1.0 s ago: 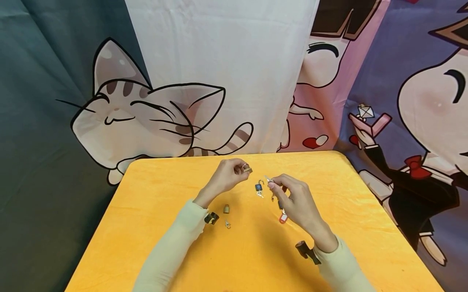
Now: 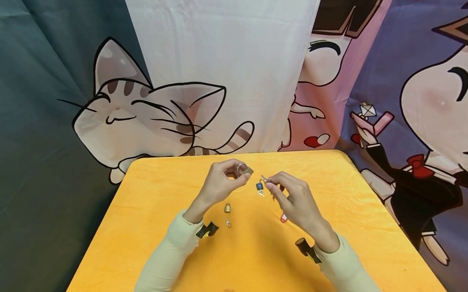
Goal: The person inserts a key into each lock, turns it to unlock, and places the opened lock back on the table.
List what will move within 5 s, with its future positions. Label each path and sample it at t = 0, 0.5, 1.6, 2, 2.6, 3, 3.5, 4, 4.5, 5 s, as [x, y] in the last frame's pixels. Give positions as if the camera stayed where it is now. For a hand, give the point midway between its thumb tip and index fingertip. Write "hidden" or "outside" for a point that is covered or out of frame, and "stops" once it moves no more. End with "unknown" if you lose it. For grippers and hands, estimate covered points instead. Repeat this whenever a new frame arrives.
dull brass padlock: [245, 170] [242, 170] [244, 176] [243, 178] [246, 182] stops
small dark metal keys on a ring: [265, 179] [260, 179] [254, 185] [252, 187] [254, 188] [254, 186] [253, 187] [253, 187] hidden hidden
left hand: [248, 175] [244, 174] [245, 181] [244, 185] [248, 190] stops
right hand: [265, 187] [260, 188] [254, 191] [253, 194] [252, 196] [253, 194] [252, 194] [252, 194] [253, 197] [253, 198]

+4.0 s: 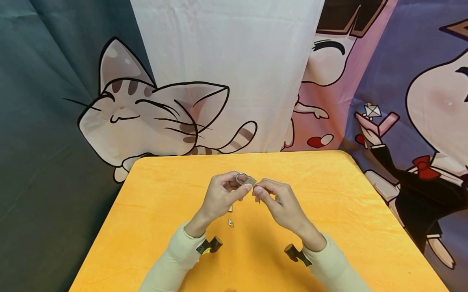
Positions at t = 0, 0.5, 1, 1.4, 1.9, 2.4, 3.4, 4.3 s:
small dark metal keys on a ring: [255, 187] hidden hidden hidden [254, 195] [251, 194] [247, 191] [243, 185]
right hand: [254, 194] [255, 197] [256, 198] [254, 197] [257, 185] [251, 188] [263, 186] [267, 180]

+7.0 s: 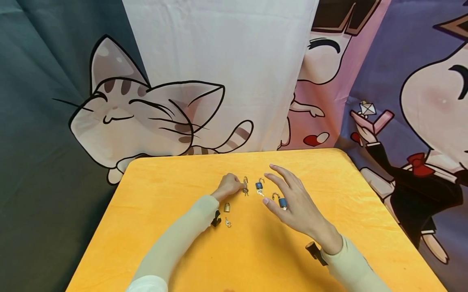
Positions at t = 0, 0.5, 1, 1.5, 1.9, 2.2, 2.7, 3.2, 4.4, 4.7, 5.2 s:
left hand: [242, 189] [240, 187] [237, 175] [229, 173] [223, 176] [217, 180] [213, 184] [215, 184] [216, 186] stops

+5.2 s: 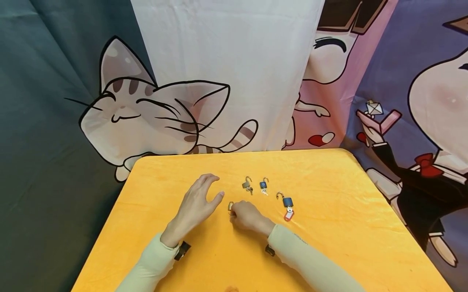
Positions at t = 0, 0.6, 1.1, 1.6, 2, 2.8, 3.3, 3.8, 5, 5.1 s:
small silver keys on a ring: hidden hidden [248, 189] [248, 188] [246, 188] [246, 190] [247, 188] [249, 187] [257, 185] [258, 184]
left hand: [221, 187] [222, 188] [225, 186] [232, 184] [241, 186] [245, 193] [244, 189] [248, 186] [234, 182] [232, 183]
right hand: [231, 220] [239, 205] [247, 194] [251, 189] [249, 193] [249, 198] [248, 192] [249, 193] [260, 192] [262, 192]

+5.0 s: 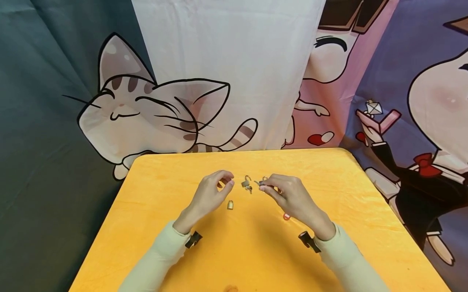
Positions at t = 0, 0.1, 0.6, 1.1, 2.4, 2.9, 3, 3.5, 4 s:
small shiny brass padlock: [230, 205] [230, 205] [230, 205] [231, 205] [231, 203] [231, 198] [232, 195] [235, 181] [240, 173]
left hand: [233, 181] [232, 182] [229, 192] [230, 199] [234, 207] [233, 202] [234, 199] [237, 186] [242, 175]

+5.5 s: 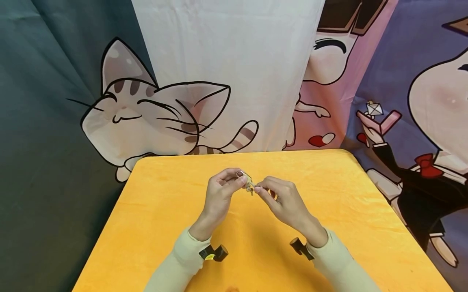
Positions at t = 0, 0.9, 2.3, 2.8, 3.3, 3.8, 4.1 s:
left hand: [245, 178] [246, 180] [253, 186] stops

